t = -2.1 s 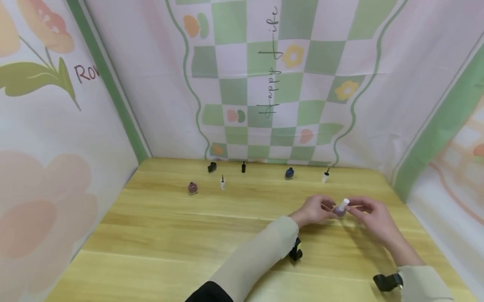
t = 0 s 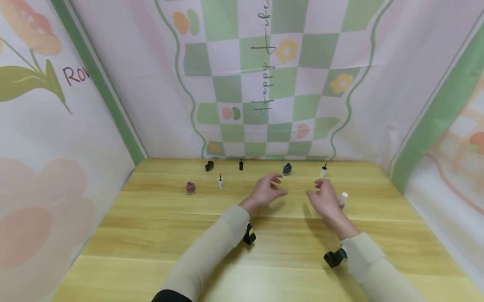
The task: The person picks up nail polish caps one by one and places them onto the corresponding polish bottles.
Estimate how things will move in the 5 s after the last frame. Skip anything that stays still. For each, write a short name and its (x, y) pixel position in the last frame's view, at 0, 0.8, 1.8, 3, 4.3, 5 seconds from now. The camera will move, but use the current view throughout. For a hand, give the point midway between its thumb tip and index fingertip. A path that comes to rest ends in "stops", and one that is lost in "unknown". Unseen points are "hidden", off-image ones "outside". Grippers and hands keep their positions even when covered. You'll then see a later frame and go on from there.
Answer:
dark blue nail polish bottle: (287, 169) (287, 169) (287, 169) (287, 169) (274, 172) (274, 178)
white brush cap: (323, 172) (323, 172) (323, 172) (324, 170) (310, 172) (304, 173)
left hand: (295, 184) (294, 174) (295, 171) (298, 171) (287, 176) (286, 181)
right hand: (322, 185) (331, 176) (332, 174) (333, 171) (318, 172) (311, 174)

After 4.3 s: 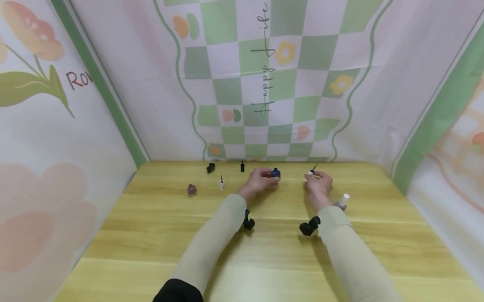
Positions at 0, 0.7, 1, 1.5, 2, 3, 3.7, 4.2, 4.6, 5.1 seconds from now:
dark blue nail polish bottle: (275, 174) (274, 179) (272, 180) (271, 181) (270, 181) (271, 183) (273, 183) (272, 183) (273, 185) (274, 187)
white brush cap: (311, 174) (304, 174) (300, 176) (299, 178) (295, 178) (296, 177) (298, 177) (297, 179) stops
left hand: (288, 177) (287, 183) (285, 184) (284, 185) (282, 186) (281, 187) (283, 185) (282, 182) (282, 186) (283, 187)
right hand: (319, 173) (312, 175) (309, 178) stops

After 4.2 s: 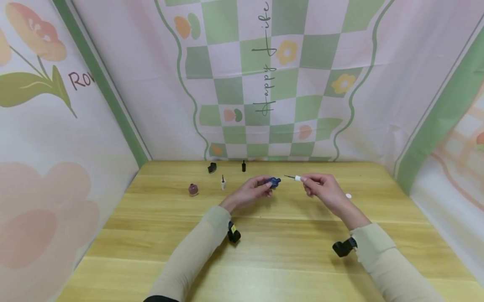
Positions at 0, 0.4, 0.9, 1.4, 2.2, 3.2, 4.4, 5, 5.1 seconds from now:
dark blue nail polish bottle: (274, 183) (275, 185) (275, 187) (276, 189) (276, 190) (276, 191) stops
white brush cap: (298, 179) (297, 180) (297, 181) (295, 182) (295, 182) (293, 184) (290, 186) (287, 188) (287, 189)
left hand: (283, 182) (284, 186) (285, 187) (285, 190) (285, 191) (285, 192) stops
right hand: (311, 179) (310, 179) (310, 180) (308, 180) (308, 180) (305, 182) (300, 184) stops

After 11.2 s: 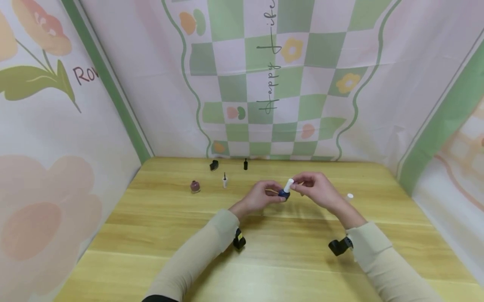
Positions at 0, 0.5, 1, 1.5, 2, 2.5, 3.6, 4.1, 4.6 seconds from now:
dark blue nail polish bottle: (284, 194) (285, 194) (286, 193) (287, 189) (293, 178) (292, 172) (297, 170) stops
white brush cap: (289, 185) (288, 184) (288, 183) (289, 179) (294, 169) (293, 163) (298, 163) stops
left hand: (295, 196) (296, 196) (297, 195) (299, 190) (304, 179) (303, 173) (307, 171) (308, 174) (304, 174)
right hand: (300, 184) (299, 184) (300, 183) (301, 179) (306, 169) (306, 162) (310, 162) (312, 164) (318, 165)

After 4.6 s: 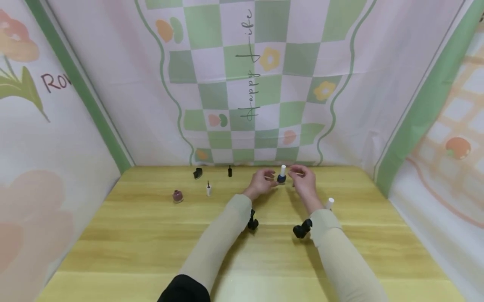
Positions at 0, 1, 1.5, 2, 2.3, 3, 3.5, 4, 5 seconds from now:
left hand: (287, 179) (270, 189) (251, 200) (231, 205) (210, 208) (182, 193) (188, 192) (190, 192) (196, 195)
right hand: (300, 169) (286, 176) (273, 184) (257, 185) (246, 185) (228, 186) (222, 186) (218, 186) (219, 189)

